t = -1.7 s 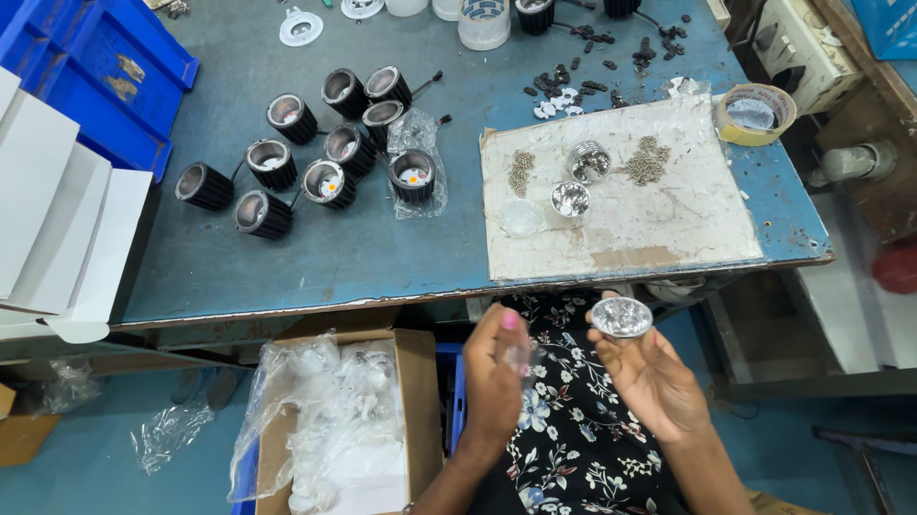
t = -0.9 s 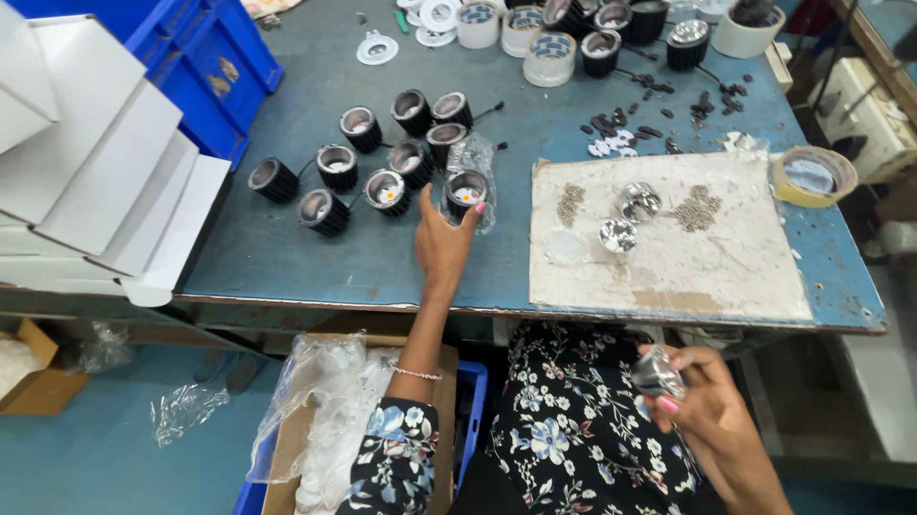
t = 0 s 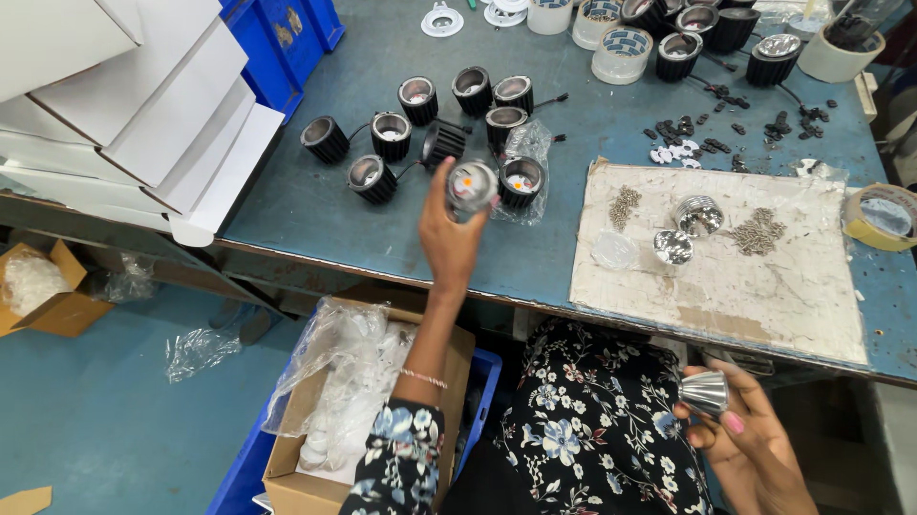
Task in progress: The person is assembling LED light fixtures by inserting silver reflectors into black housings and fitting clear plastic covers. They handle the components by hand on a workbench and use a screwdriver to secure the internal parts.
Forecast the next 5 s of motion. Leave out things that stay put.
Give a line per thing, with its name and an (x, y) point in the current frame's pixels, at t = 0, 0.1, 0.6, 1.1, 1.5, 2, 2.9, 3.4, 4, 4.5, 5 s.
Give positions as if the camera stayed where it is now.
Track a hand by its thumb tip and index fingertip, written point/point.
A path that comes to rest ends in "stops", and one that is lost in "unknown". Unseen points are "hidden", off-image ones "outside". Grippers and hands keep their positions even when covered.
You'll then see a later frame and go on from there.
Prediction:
silver reflector cup: (704, 392) (695, 393) (625, 318) (547, 269) (547, 271) (547, 271) (542, 268) (537, 264) (539, 265) (520, 268) (642, 79)
black finned LED housing: (470, 189) (492, 209) (542, 273) (539, 276) (537, 276) (536, 277) (534, 276) (531, 274) (535, 274) (519, 274) (650, 90)
left hand: (497, 198)/(450, 156) (519, 227)/(472, 183) (561, 296)/(533, 243) (561, 298)/(532, 245) (560, 296)/(532, 245) (558, 298)/(531, 246) (559, 296)/(526, 249) (559, 294)/(528, 246) (556, 293)/(524, 245) (553, 286)/(507, 247) (676, 101)/(633, 92)
right hand: (729, 417)/(714, 364) (719, 416)/(706, 364) (612, 348)/(629, 291) (539, 299)/(547, 246) (538, 298)/(547, 248) (542, 300)/(547, 249) (545, 291)/(541, 248) (552, 285)/(533, 244) (538, 286)/(540, 242) (756, 263)/(749, 255) (734, 265)/(727, 259)

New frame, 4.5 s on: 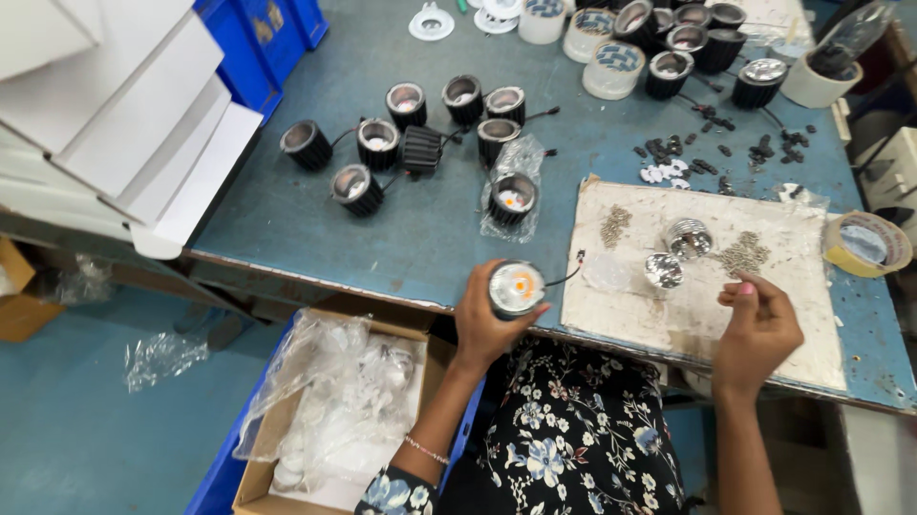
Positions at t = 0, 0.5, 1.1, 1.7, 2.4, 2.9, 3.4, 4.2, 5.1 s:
silver reflector cup: (516, 286) (652, 99) (768, 98) (809, 104) stops
black finned LED housing: (514, 292) (652, 113) (755, 112) (758, 124) stops
left hand: (548, 305)/(502, 263) (680, 126)/(635, 112) (774, 130)/(734, 97) (678, 150)/(649, 192) (633, 288)/(613, 261) (623, 286)/(610, 286) (626, 287)/(595, 269) (606, 281)/(588, 268) (600, 281)/(586, 283)
right hand: (747, 289)/(739, 281) (723, 289)/(716, 282) (721, 286)/(715, 278) (741, 285)/(734, 277) (731, 297)/(722, 289) (723, 297)/(714, 289) stops

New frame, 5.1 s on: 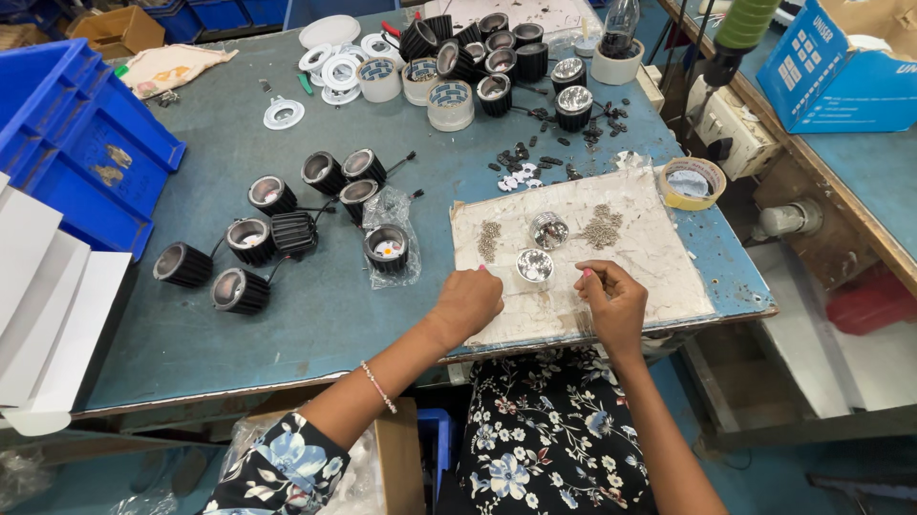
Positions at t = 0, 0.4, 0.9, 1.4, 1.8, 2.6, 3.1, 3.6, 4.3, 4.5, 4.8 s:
clear round plastic cover: hidden hidden (539, 374) (568, 410) (563, 419) (530, 400) (532, 402) (532, 406) (529, 412) (540, 419) (547, 451)
crumpled clear plastic film: hidden hidden (493, 390) (495, 425) (497, 425) (504, 429) (503, 429) (505, 433) (502, 435) (493, 430) (501, 436)
left hand: (494, 294)/(484, 300) (484, 283)/(484, 287) (536, 378)/(530, 390) (533, 413)/(546, 410) (541, 422)/(547, 421) (540, 415)/(535, 415) (542, 416)/(536, 416) (545, 420)/(538, 422) (543, 420)/(536, 420) (528, 414)/(521, 416) (538, 444)/(532, 445)
right hand: (587, 272)/(579, 266) (583, 273)/(576, 268) (576, 372)/(560, 354) (587, 410)/(571, 403) (581, 411)/(563, 406) (569, 413)/(551, 401) (572, 418)/(554, 406) (572, 422)/(559, 411) (549, 426)/(545, 411) (556, 422)/(549, 413) (556, 443)/(551, 428)

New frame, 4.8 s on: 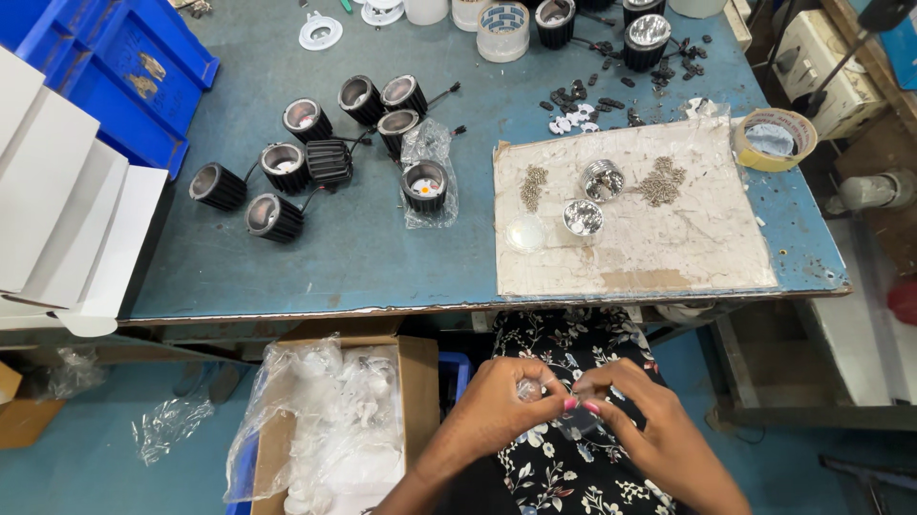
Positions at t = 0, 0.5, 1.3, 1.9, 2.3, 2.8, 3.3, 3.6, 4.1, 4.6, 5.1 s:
clear round plastic cover: (577, 411) (586, 413) (555, 367) (558, 354) (568, 355) (576, 357) (633, 355) (582, 360) (595, 350) (673, 341) (675, 317)
silver reflector cup: (582, 219) (582, 219) (582, 219) (582, 219) (582, 219) (582, 219) (582, 219) (582, 219) (582, 219) (578, 222) (605, 326)
crumpled clear plastic film: (530, 389) (530, 401) (536, 389) (533, 378) (535, 382) (511, 365) (465, 358) (537, 373) (527, 353) (545, 347) (564, 340)
left hand: (569, 403)/(562, 402) (562, 424)/(558, 422) (565, 378)/(556, 381) (565, 367)/(561, 369) (567, 376)/(565, 373) (505, 343)/(513, 342) (458, 324)/(472, 337) (576, 369)/(571, 374) (551, 332)/(559, 347) (602, 238)/(562, 203) (615, 355)/(598, 300)
right hand: (588, 403)/(583, 388) (584, 404)/(589, 384) (576, 384)/(573, 373) (591, 374)/(575, 363) (594, 372)/(584, 366) (604, 364)/(595, 367) (661, 356)/(652, 354) (603, 375)/(598, 362) (631, 352)/(618, 349) (714, 354)/(699, 349) (708, 336)/(702, 325)

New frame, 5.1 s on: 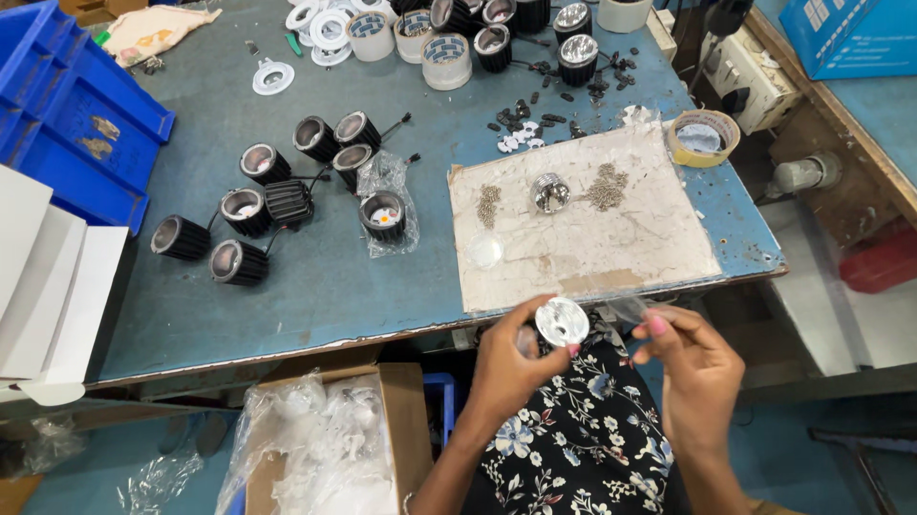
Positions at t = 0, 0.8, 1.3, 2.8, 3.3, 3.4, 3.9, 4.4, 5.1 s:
clear round plastic cover: (626, 308) (558, 356) (557, 361) (542, 366) (534, 370) (536, 371) (542, 378) stops
silver reflector cup: (562, 323) (552, 361) (553, 364) (538, 368) (530, 372) (532, 373) (538, 378) stops
crumpled clear plastic film: (527, 342) (508, 388) (505, 401) (495, 385) (488, 384) (488, 384) (494, 387) stops
left hand: (574, 351)/(556, 299) (561, 397)/(548, 347) (543, 396)/(555, 376) (525, 367)/(530, 344) (514, 366)/(528, 343) (514, 366)/(529, 344) (519, 367)/(536, 349) (531, 370)/(541, 348) (531, 371)/(545, 350)
right hand: (656, 322)/(651, 312) (590, 377)/(587, 367) (579, 368)/(561, 338) (559, 370)/(550, 353) (562, 372)/(539, 357) (560, 376)/(541, 360) stops

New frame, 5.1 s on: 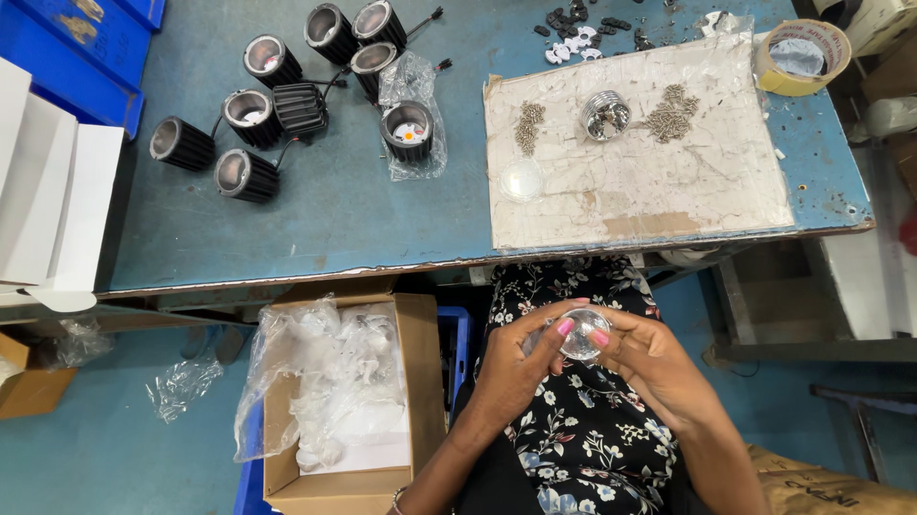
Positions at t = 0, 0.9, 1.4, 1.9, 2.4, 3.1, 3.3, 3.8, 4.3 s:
clear round plastic cover: (580, 332) (583, 332) (576, 338) (573, 347) (564, 383) (573, 350) (578, 362) (583, 344) (571, 341)
silver reflector cup: (580, 335) (583, 335) (576, 341) (573, 350) (564, 384) (573, 353) (578, 363) (583, 345) (571, 343)
crumpled clear plastic film: (532, 340) (530, 338) hidden hidden hidden (537, 354) (544, 355) (512, 336) (529, 349)
left hand: (570, 324)/(585, 302) (570, 325)/(582, 305) (564, 325)/(586, 306) (566, 335)/(587, 325) (565, 369)/(588, 364) (571, 351)/(584, 331) (572, 361)/(591, 340) (540, 318)/(568, 303) (558, 329)/(574, 317)
right hand: (597, 335)/(576, 311) (602, 325)/(574, 313) (586, 333)/(560, 332) (586, 342)/(559, 328) (571, 386)/(546, 377) (589, 347)/(558, 334) (582, 363)/(557, 347) (594, 340)/(564, 323) (588, 339)/(559, 321)

